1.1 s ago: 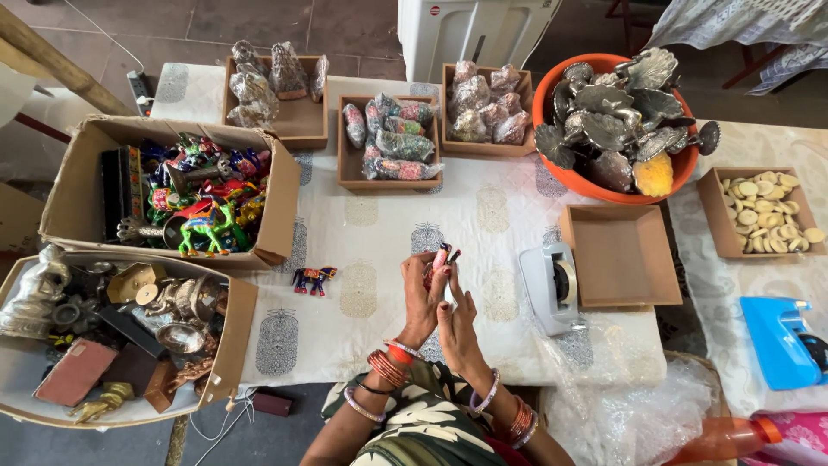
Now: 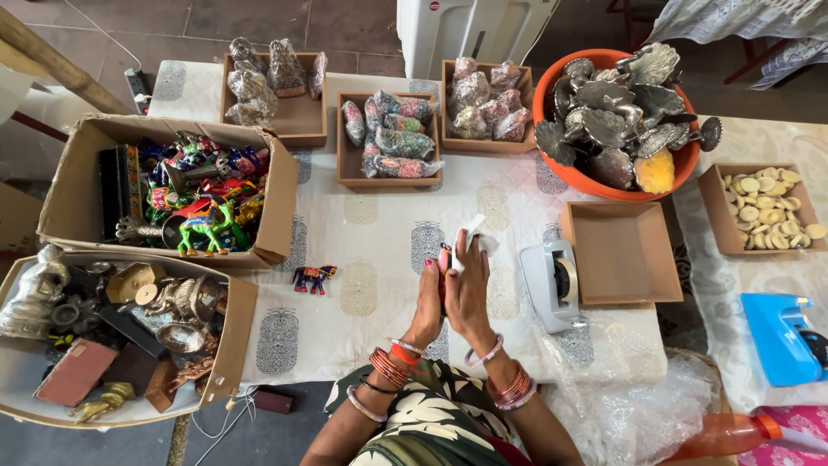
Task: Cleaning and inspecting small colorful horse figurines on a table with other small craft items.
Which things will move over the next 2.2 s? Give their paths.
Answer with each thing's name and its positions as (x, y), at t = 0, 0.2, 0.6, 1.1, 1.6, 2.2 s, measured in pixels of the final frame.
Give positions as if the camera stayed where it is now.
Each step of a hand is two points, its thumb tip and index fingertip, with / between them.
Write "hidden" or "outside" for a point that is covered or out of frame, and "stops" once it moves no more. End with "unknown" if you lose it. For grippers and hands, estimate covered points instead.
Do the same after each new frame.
pink and black horse figurine: (444, 261) (442, 267) (440, 277) (420, 269) (415, 270) (431, 252)
white wiping cloth: (471, 237) (436, 262) (469, 253) (453, 269) (438, 281) (494, 282)
left hand: (429, 261)/(450, 251) (423, 264)/(434, 253) (416, 257)/(429, 250) (425, 255)/(422, 252) (398, 254)/(412, 246) (433, 260)/(432, 248)
right hand: (447, 276)/(461, 236) (433, 306)/(437, 265) (459, 286)/(464, 253) (438, 311)/(444, 273) (429, 328)/(434, 289) (492, 299)/(506, 277)

